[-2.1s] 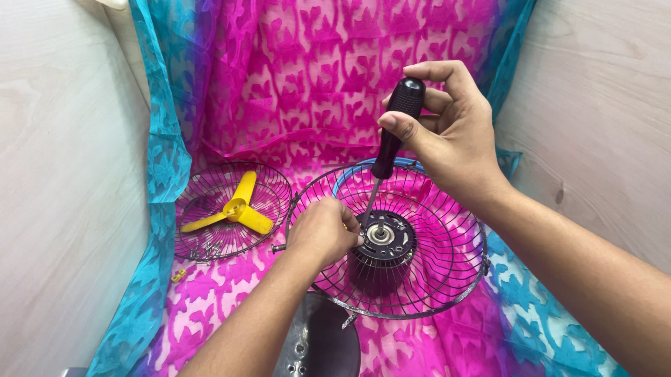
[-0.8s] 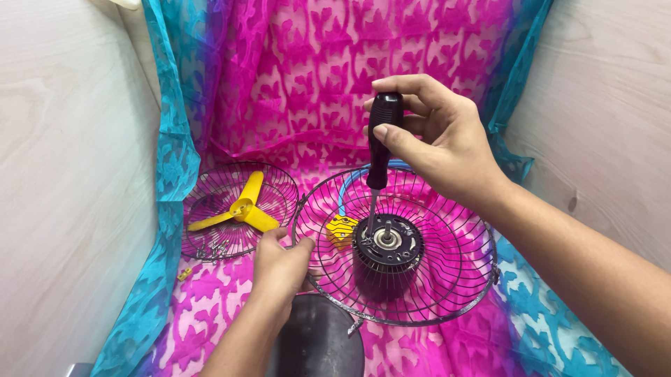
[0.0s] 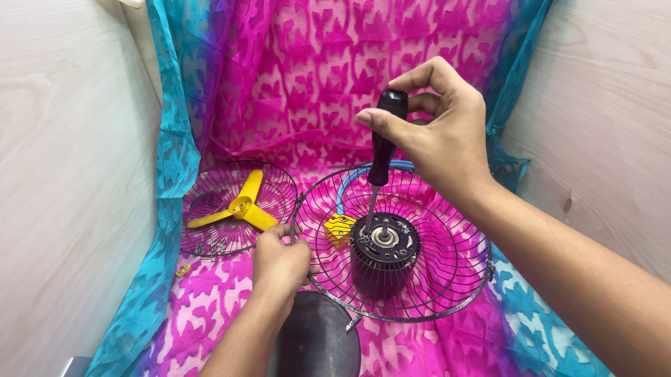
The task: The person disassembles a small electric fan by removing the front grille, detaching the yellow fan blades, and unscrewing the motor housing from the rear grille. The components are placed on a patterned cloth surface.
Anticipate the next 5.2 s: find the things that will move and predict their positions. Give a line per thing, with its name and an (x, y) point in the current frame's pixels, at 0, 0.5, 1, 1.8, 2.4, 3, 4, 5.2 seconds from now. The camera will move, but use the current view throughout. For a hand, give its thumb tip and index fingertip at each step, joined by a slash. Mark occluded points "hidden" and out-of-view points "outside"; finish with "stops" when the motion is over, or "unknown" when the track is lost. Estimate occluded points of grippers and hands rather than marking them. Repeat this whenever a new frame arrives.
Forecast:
right hand: (370, 115)/(395, 95) (367, 112)/(379, 88) (372, 106)/(377, 82) (374, 106)/(368, 87) (381, 106)/(375, 79) (379, 113)/(370, 92) (378, 119)/(380, 72) (378, 115)/(378, 78)

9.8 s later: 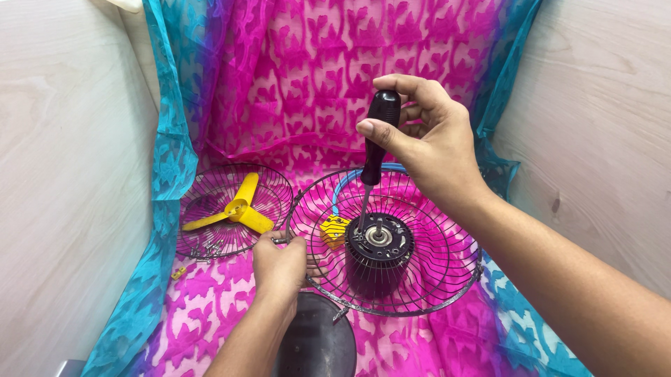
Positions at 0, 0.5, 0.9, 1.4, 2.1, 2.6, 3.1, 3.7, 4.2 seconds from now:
right hand: (365, 126)/(375, 85) (376, 120)/(378, 76) (380, 116)/(381, 75) (380, 120)/(386, 75) (379, 119)/(383, 74) (372, 120)/(382, 82) (374, 122)/(379, 77) (360, 187)/(362, 171) (358, 235)/(365, 226)

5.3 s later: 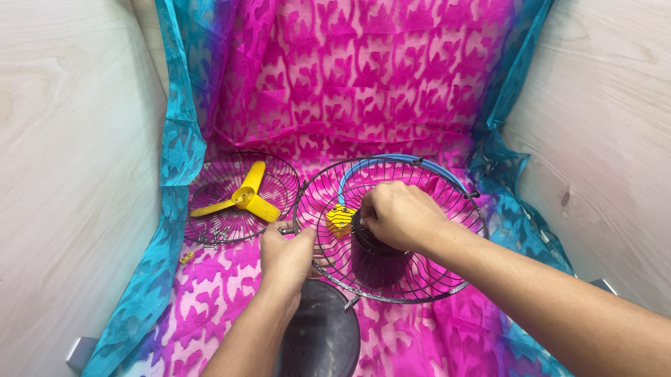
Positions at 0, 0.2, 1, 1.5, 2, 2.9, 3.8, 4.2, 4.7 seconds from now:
right hand: (369, 221)/(368, 216) (374, 221)/(364, 212) (366, 225)/(375, 217) (359, 229)/(373, 215) (365, 230)/(366, 210) (367, 226)/(368, 220) (366, 225)/(373, 220) (358, 230)/(376, 219) (371, 227)/(362, 217)

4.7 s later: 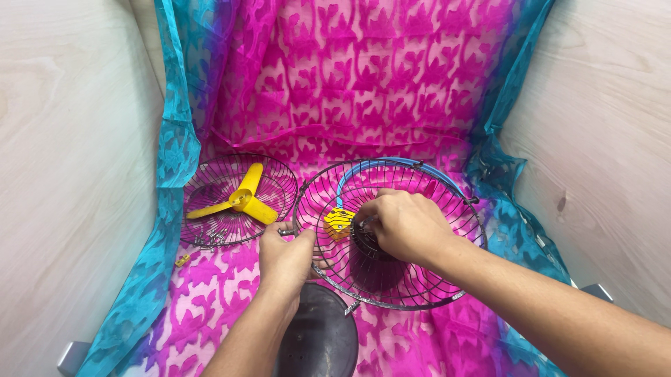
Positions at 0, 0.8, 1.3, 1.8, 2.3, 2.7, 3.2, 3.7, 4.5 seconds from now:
right hand: (369, 230)/(361, 219) (357, 232)/(373, 221) (375, 226)/(363, 227) (363, 226)/(376, 221) (361, 229)/(370, 223) (373, 225)/(362, 219) (367, 226)/(370, 220) (361, 226)/(374, 218) (373, 219)/(368, 219)

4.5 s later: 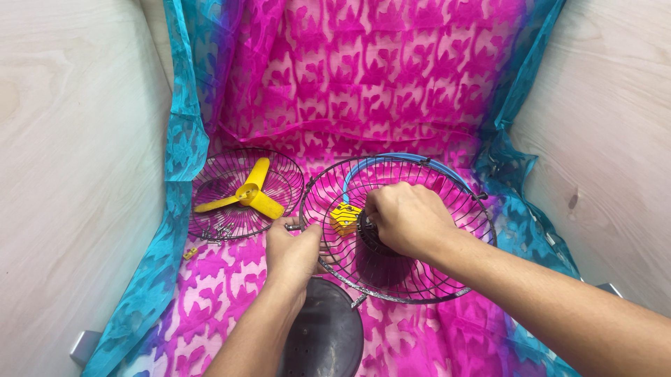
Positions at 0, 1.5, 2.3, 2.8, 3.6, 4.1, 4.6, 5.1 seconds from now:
black-handled screwdriver: hidden (586, 343) (615, 268) (572, 127) (455, 144) (443, 149) (450, 144) (447, 144)
left hand: (317, 226)/(306, 220) (487, 305)/(489, 307) (592, 260)/(568, 244) (417, 210)/(408, 188) (415, 227)/(405, 220) stops
right hand: (378, 215)/(374, 214) (498, 263)/(502, 257) (528, 186)/(527, 190) (585, 16)/(581, 29) (447, 47)/(448, 58) (429, 56)/(429, 67) (438, 48)/(437, 60) (436, 51)/(437, 63)

